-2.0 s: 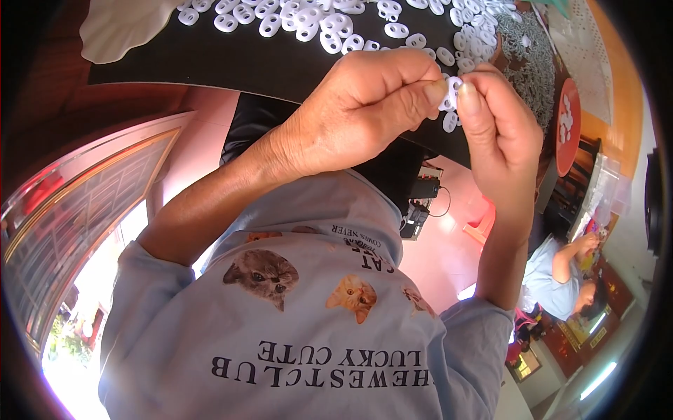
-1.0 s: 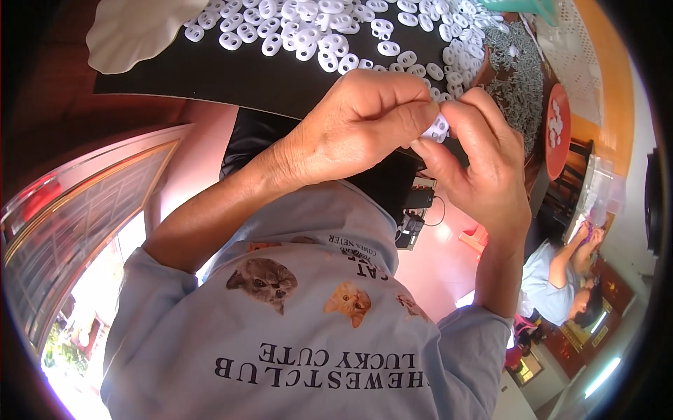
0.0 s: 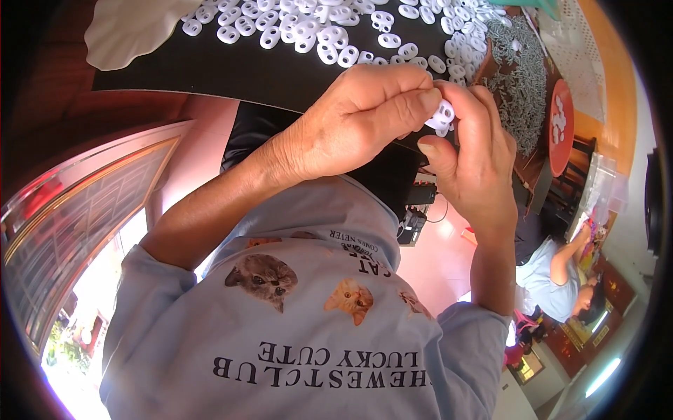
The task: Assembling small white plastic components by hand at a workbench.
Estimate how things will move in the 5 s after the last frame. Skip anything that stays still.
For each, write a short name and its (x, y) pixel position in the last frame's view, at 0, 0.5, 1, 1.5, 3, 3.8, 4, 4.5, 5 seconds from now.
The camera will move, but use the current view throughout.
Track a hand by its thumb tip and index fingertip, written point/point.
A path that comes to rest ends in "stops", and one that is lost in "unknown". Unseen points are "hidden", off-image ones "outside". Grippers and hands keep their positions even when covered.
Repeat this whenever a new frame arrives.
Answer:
white oval plastic piece: hidden hidden hidden hidden hidden hidden hidden (415, 37) (448, 68)
left hand: (434, 97)/(415, 124) (421, 99)/(409, 125) (415, 106)/(400, 114) (421, 104)/(408, 127) (437, 123)/(395, 135) (439, 130)/(398, 136) (437, 132)/(397, 138) (435, 129)/(397, 139) (428, 118)/(407, 135)
right hand: (411, 130)/(441, 90) (398, 111)/(435, 107) (391, 98)/(427, 111) (471, 105)/(449, 116) (515, 79)/(517, 67) (418, 20)/(408, 10) (422, 34)/(415, 21) (426, 41)/(429, 30) (456, 70)/(455, 59)

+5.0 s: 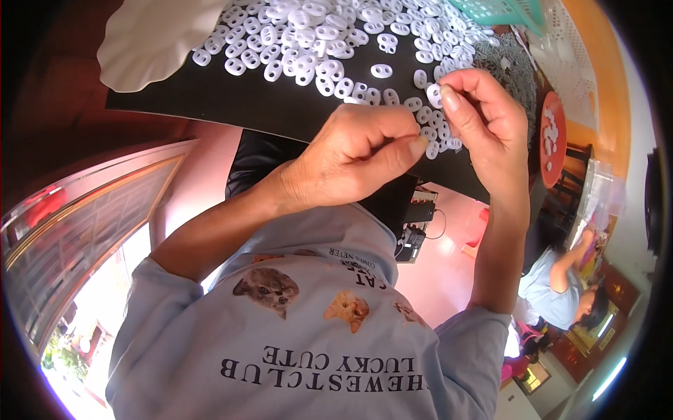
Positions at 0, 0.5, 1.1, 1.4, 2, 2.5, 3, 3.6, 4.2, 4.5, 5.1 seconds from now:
white oval plastic piece: (435, 96) (434, 138) hidden hidden hidden hidden hidden hidden hidden hidden hidden
white plastic cord lock insert: hidden hidden hidden (425, 61) (396, 50) (443, 87) (429, 141) hidden hidden hidden hidden
left hand: (416, 144)/(398, 160) (424, 119)/(421, 146) (420, 138)/(401, 162) (420, 142)/(399, 151) (420, 140)/(394, 150) (423, 113)/(416, 123) (418, 156)/(408, 152) (424, 141)/(416, 153) (424, 149)/(417, 155) stops
right hand: (443, 97)/(442, 86) (435, 148)/(436, 122) (435, 131)/(455, 126) (421, 68)/(437, 66) (402, 47)/(412, 46) (451, 80)/(448, 65) (438, 140)/(450, 137) (495, 90)/(496, 75) (497, 100)/(496, 87) (506, 91)/(508, 86) (501, 71)/(505, 72)

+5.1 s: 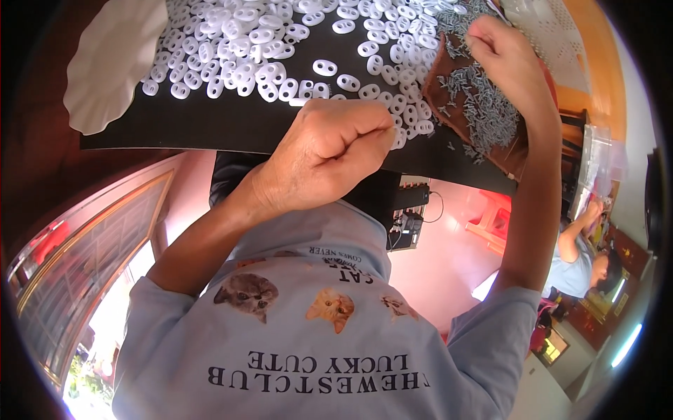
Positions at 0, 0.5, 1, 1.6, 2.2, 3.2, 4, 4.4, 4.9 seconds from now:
small metal spring: hidden hidden (394, 105) (408, 111) (404, 111) (396, 115) hidden hidden hidden
white oval plastic piece: hidden hidden hidden hidden hidden hidden hidden (305, 18) (309, 39)
left hand: (381, 139)/(377, 145) (370, 116)/(397, 122) (375, 109)/(385, 127) (380, 112)/(397, 129) (388, 117)/(387, 137) (377, 116)/(380, 136) (360, 120)/(354, 137) (343, 122)/(345, 135) (341, 125)/(344, 134)
right hand: (471, 39)/(476, 39) (412, 117)/(421, 110) (413, 117)/(408, 105) (420, 105)/(417, 96) (407, 106)/(409, 98) (400, 108)/(402, 108) (321, 30)/(295, 6) (323, 28)/(311, 8) (333, 38)/(317, 22)

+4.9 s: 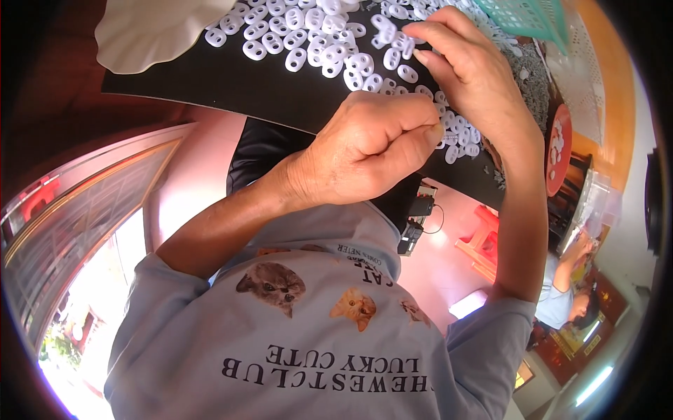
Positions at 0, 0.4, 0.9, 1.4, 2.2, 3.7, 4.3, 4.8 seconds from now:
white oval cord lock shell: hidden hidden hidden hidden hidden (424, 51) (460, 112) (460, 114)
white oval plastic piece: (406, 44) (403, 44) (423, 30) hidden hidden hidden hidden hidden
left hand: (433, 137)/(427, 144) (430, 134)/(429, 141) (435, 130)/(430, 138) (428, 125)/(426, 139) (427, 134)/(424, 143) (422, 122)/(425, 135) (425, 116)/(430, 128) (426, 117)/(432, 128)
right hand: (429, 52)/(419, 31) (419, 51)/(410, 34) (437, 40)/(428, 27) (461, 54)/(458, 46) (426, 43)/(422, 31) (436, 63)/(442, 50) (470, 102)/(461, 93) (471, 102)/(463, 96)

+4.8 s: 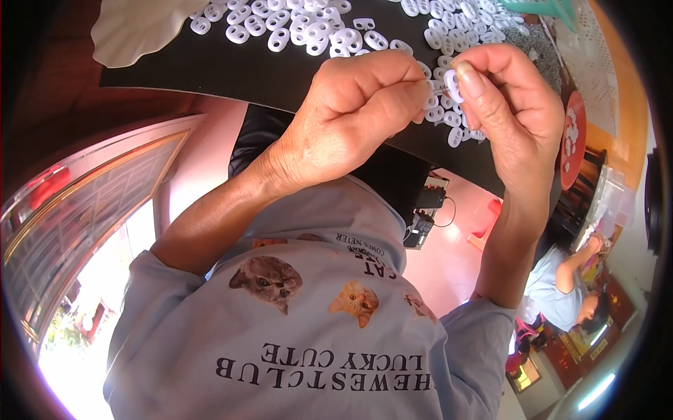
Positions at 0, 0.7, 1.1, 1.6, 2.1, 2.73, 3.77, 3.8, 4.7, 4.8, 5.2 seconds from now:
white plastic cord lock insert: (431, 89) (434, 88) (435, 90) (435, 89) (433, 107) hidden hidden hidden hidden hidden hidden
white oval cord lock shell: (454, 86) (453, 85) (446, 86) (446, 76) (444, 100) (442, 110) (440, 119) stops
left hand: (416, 91)/(424, 104) (423, 89)/(427, 102) (426, 88)/(427, 106) (424, 81)/(430, 102) (418, 76)/(428, 104) (433, 89)/(429, 112) (434, 99)/(427, 120) (434, 101)/(426, 122) (437, 102)/(420, 131) stops
right hand: (465, 71)/(457, 66) (466, 71)/(458, 62) (457, 71)/(451, 63) (451, 84)/(450, 51) (438, 108)/(440, 74) (438, 118)/(443, 81) (426, 129)/(445, 101) (426, 130)/(445, 102) (421, 129)/(444, 104) (416, 129)/(442, 100) (401, 126)/(441, 102)

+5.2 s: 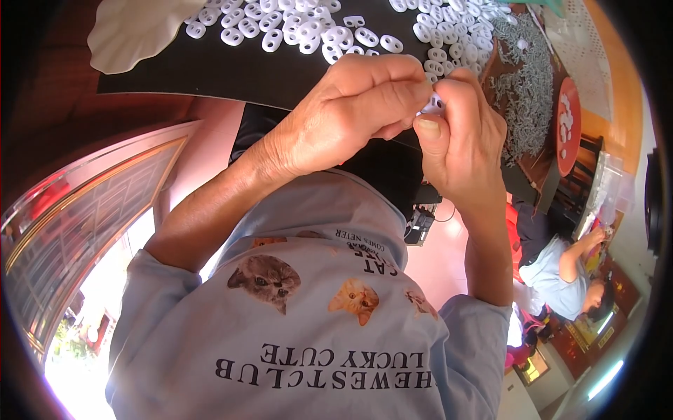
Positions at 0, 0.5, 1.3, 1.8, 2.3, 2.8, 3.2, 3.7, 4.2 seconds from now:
white oval cord lock shell: (433, 104) (431, 105) (427, 107) (422, 116) (431, 113) (543, 105) hidden hidden hidden
left hand: (427, 89)/(415, 117) (407, 99)/(401, 116) (413, 91)/(407, 114) (423, 101)/(417, 122) (423, 95)/(411, 124) (416, 104)/(403, 130) (425, 119)/(407, 133) (430, 118)/(398, 125) (428, 120)/(402, 127)
right hand: (395, 116)/(433, 90) (380, 102)/(417, 101) (432, 114)/(438, 100) (404, 120)/(431, 113) (437, 125)/(438, 118) (546, 111)/(533, 113) (556, 82)/(554, 86) outside (434, 20)/outside

